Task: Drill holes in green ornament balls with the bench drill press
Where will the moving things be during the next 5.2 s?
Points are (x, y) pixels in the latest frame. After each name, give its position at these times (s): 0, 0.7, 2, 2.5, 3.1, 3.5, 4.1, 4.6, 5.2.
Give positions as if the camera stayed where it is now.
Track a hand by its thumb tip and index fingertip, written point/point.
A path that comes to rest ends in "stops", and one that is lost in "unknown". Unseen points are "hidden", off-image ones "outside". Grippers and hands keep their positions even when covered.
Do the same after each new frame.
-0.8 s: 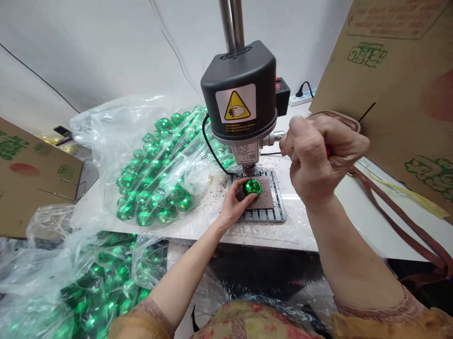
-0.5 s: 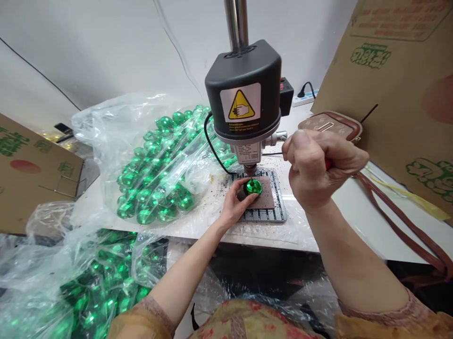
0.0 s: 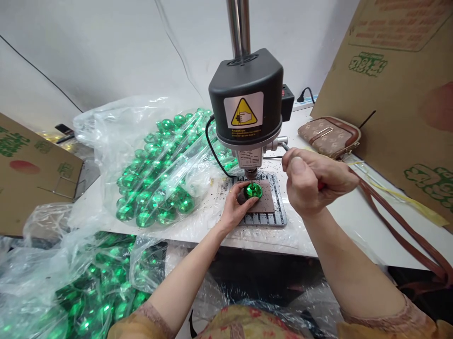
shiny green ornament ball: (253, 192) (261, 266) hidden hidden hidden hidden hidden hidden hidden
shiny green ornament ball: hidden hidden hidden (220, 180) (220, 190) (244, 189) (253, 191) stops
left hand: (257, 196)/(251, 183) (264, 274)/(267, 260) unknown
right hand: (291, 159)/(316, 188) (302, 101)/(316, 146) (304, 113)/(314, 155) (303, 117)/(315, 156) (305, 118)/(315, 157) (303, 116)/(312, 155) (306, 117)/(311, 154) (301, 129)/(309, 167) (295, 151)/(314, 179)

